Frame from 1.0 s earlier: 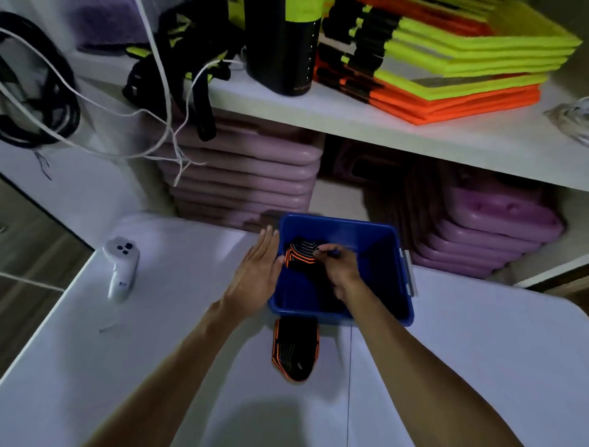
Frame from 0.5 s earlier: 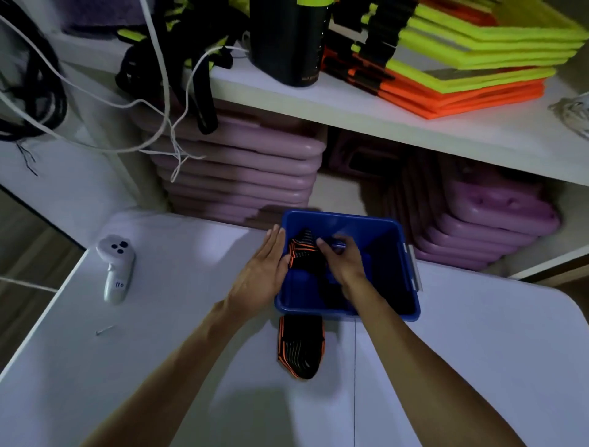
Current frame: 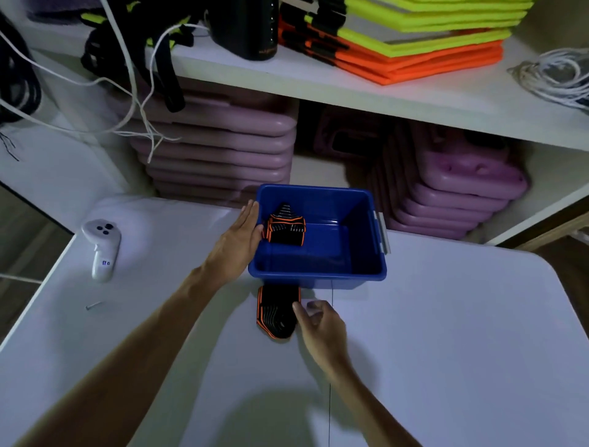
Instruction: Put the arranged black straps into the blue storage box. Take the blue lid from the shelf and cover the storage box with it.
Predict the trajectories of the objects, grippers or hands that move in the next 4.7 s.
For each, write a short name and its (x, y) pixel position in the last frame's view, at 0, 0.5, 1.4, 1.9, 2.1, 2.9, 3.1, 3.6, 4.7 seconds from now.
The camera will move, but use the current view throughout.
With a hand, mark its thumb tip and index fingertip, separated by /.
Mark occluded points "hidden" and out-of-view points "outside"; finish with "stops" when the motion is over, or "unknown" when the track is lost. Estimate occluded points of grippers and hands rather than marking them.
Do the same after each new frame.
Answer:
black strap with orange trim: (278, 311) (269, 313) (320, 231) (320, 228) (327, 226) hidden hidden hidden hidden
left hand: (259, 227)/(254, 203) (260, 227)/(254, 201) (258, 226)/(253, 200) (264, 224)/(254, 201) (295, 188)/(282, 167) unknown
right hand: (295, 304)/(302, 310) (274, 303)/(291, 297) (329, 221)/(338, 217) (328, 207)/(335, 203) (361, 167)/(367, 164) unknown

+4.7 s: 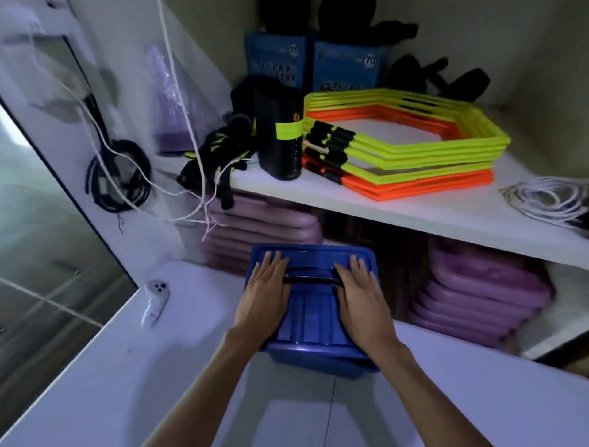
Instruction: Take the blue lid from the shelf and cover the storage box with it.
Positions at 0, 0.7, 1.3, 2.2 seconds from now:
blue lid with black handle: (313, 300) (322, 314) (317, 315) (324, 317)
left hand: (284, 280)/(283, 252) (309, 296)/(301, 271) (290, 291)/(255, 267) (304, 300)/(286, 272)
right hand: (344, 287)/(341, 261) (350, 308)/(350, 285) (336, 303)/(350, 281) (346, 307)/(391, 297)

